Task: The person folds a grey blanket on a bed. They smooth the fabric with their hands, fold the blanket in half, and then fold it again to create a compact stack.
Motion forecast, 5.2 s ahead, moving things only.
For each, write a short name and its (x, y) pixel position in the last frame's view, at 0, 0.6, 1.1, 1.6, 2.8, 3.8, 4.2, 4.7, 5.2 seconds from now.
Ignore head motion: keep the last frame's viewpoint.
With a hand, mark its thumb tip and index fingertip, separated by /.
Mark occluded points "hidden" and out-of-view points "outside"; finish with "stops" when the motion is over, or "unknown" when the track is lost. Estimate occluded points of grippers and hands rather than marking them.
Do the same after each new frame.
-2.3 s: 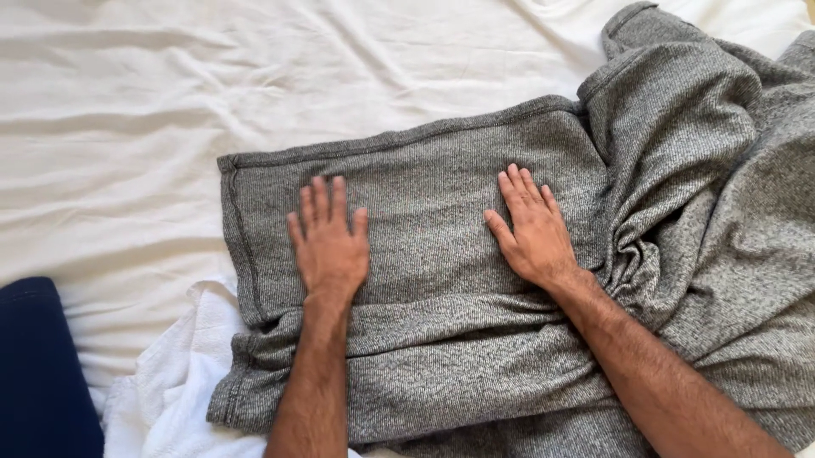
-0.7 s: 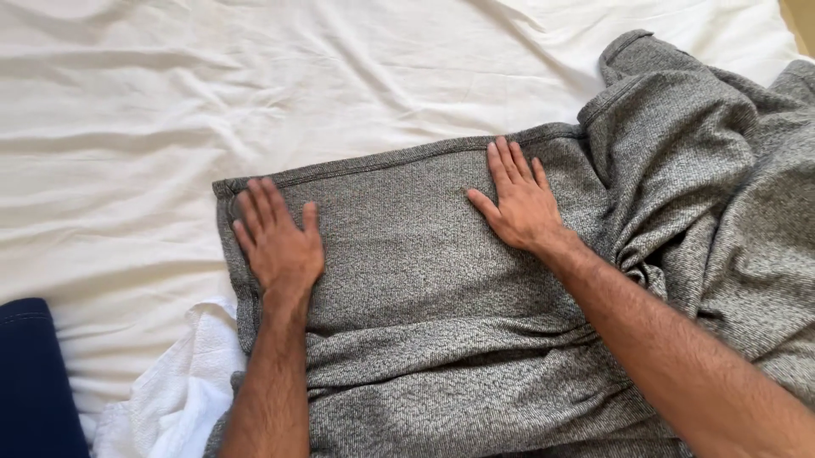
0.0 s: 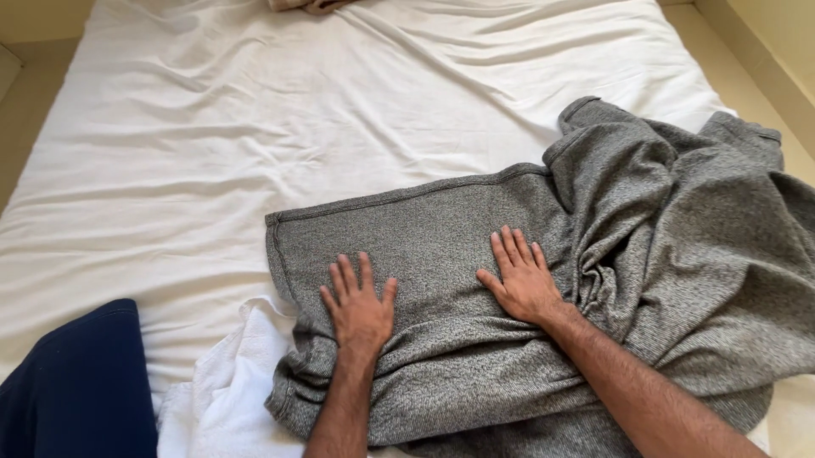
grey knit blanket: (567, 286) (575, 292) (572, 290) (579, 293) (503, 295) (519, 307) (522, 301) (524, 297) (476, 306)
left hand: (393, 278)/(359, 253) (411, 306)/(386, 277) (391, 294)/(384, 293) (448, 322)/(424, 302) (137, 312)/(108, 319) (236, 297)/(232, 276) (363, 304)/(310, 262) (369, 329)/(373, 299) (162, 308)/(93, 280)
right hand: (482, 272)/(498, 233) (480, 305)/(495, 262) (487, 321)/(495, 288) (493, 335)/(493, 311) (609, 287)/(608, 239) (605, 273)/(640, 214) (586, 301)/(591, 238) (620, 271)/(612, 247) (670, 288)/(656, 251)

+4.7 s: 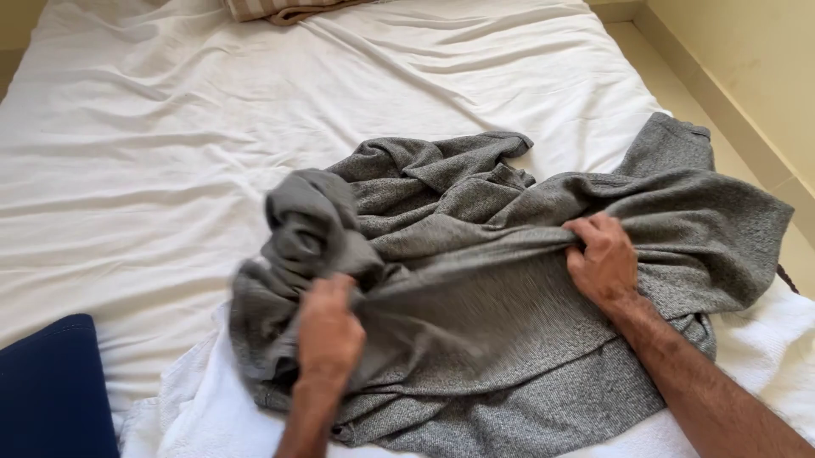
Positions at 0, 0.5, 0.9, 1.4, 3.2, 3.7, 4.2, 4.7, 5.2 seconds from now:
grey knit blanket: (490, 280) (443, 281) (438, 194) (502, 197) hidden (375, 217) (368, 219) (355, 232) (416, 275)
left hand: (344, 314)/(346, 284) (138, 282)/(69, 252) (167, 103)/(158, 48) (316, 288)/(287, 282) unknown
right hand: (573, 248)/(565, 227) (612, 254)/(600, 224) (689, 99)/(663, 73) (662, 274)/(637, 246) (447, 395)/(433, 381) (586, 288)/(572, 255) (582, 268)/(583, 228) (612, 237)/(616, 227) (735, 244)/(743, 234)

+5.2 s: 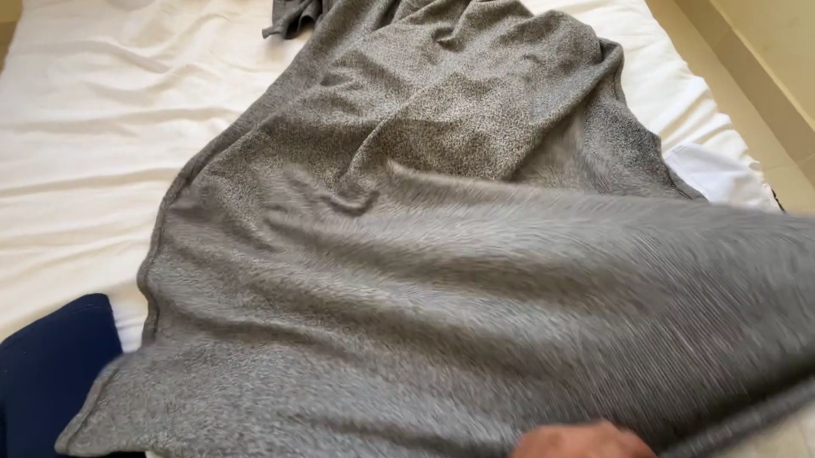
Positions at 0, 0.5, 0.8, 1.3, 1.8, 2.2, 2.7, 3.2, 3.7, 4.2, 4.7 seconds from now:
grey knit blanket: (420, 248) (430, 238) (436, 232) (426, 237) (433, 177) (431, 169) (443, 162) (447, 158) (432, 159) (441, 166) (442, 166)
left hand: (625, 454)/(625, 452) (491, 380)/(494, 369) (338, 262)/(327, 235) (356, 227)/(351, 230) (312, 158)/(291, 143) (338, 192)/(293, 146) (447, 316)/(396, 241) (413, 353)/(411, 287) (404, 332)/(398, 322) (422, 299)/(407, 311) (472, 322)/(472, 310)

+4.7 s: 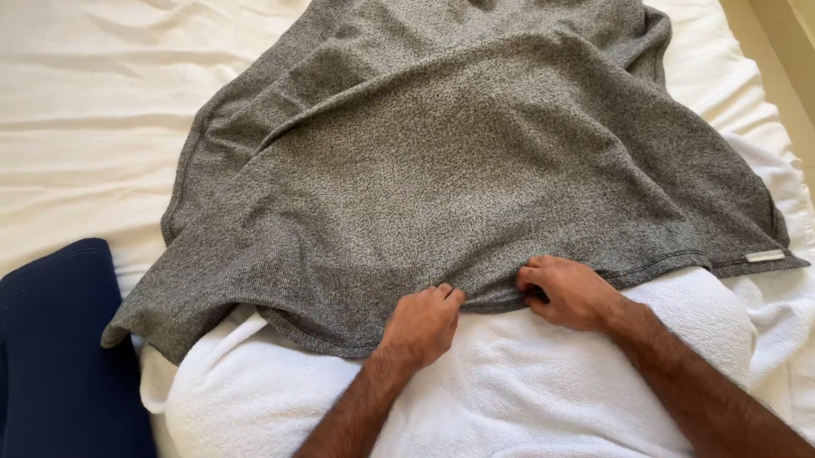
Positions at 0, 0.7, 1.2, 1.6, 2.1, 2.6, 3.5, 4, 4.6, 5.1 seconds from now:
left hand: (453, 316)/(454, 303) (412, 263)/(396, 234) (362, 235)/(328, 215) (474, 281)/(459, 241) (432, 257)/(399, 227) (437, 254)/(400, 225) (346, 231)/(309, 219) (423, 255)/(388, 227) (336, 257)/(292, 258) (416, 257)/(384, 225)
right hand: (532, 307)/(523, 288) (495, 268)/(497, 226) (531, 223)/(566, 190) (477, 283)/(479, 231) (497, 285)/(532, 223) (505, 250)/(545, 207) (508, 232)/(531, 198) (463, 283)/(476, 228) (504, 278)/(559, 226) (515, 274)/(561, 227)

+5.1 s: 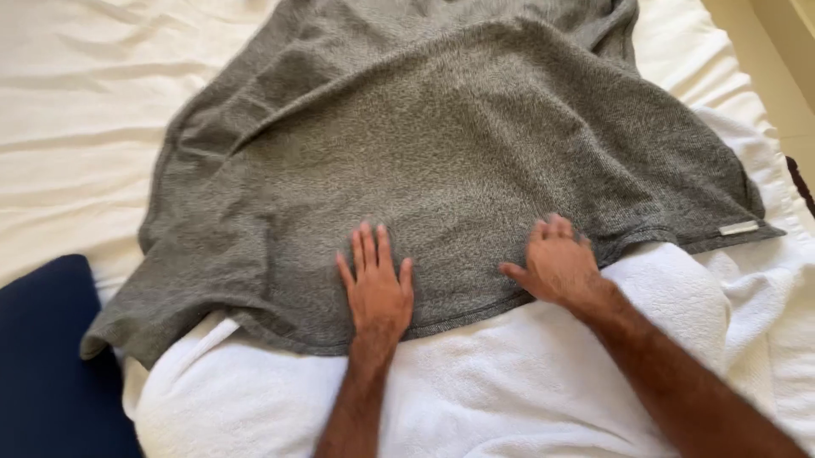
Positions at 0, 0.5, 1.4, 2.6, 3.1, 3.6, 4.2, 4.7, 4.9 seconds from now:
left hand: (403, 256)/(369, 226) (398, 234)/(377, 193) (439, 220)/(426, 181) (375, 190)/(328, 170) (432, 157)/(416, 111) (396, 108)/(375, 65) (361, 179)/(331, 151) (364, 221)/(331, 196) (369, 231)/(335, 207)
right hand: (503, 267)/(547, 217) (459, 241)/(467, 187) (452, 229)/(454, 181) (481, 190)/(519, 144) (434, 170)/(427, 125) (439, 94)/(455, 45) (484, 163)/(503, 121) (503, 205)/(525, 167) (504, 219)/(527, 179)

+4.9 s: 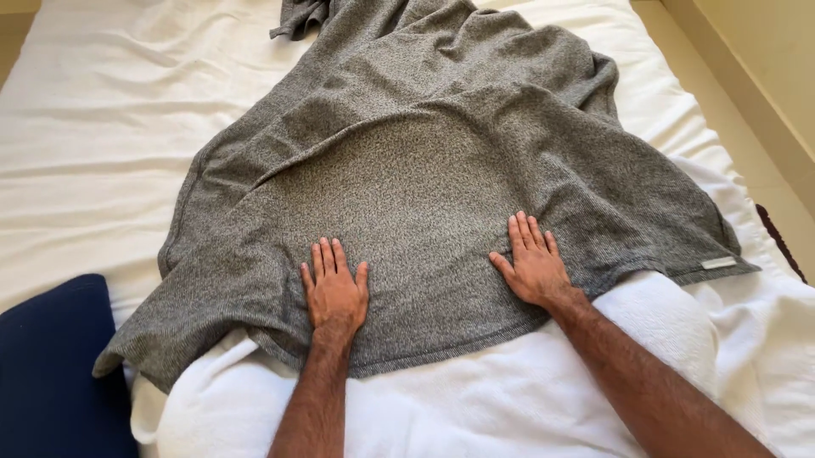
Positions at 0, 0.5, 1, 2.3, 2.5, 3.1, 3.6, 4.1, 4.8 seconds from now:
grey knit blanket: (427, 184) (427, 184) (427, 184) (427, 184) (427, 184) (429, 176) (425, 166) (424, 158) (426, 168)
left hand: (364, 263)/(331, 240) (390, 275)/(354, 253) (392, 280)/(367, 250) (469, 334)/(454, 288) (474, 350)/(455, 296) (359, 321)/(361, 314) (384, 316)/(357, 269) (339, 289)/(336, 259) (337, 302)/(335, 272)
right hand: (493, 254)/(514, 217) (491, 276)/(513, 240) (489, 285)/(520, 247) (470, 315)/(466, 272) (471, 323)/(466, 275) (523, 309)/(499, 285) (535, 249)/(526, 230) (516, 249)/(513, 233) (523, 290)/(511, 253)

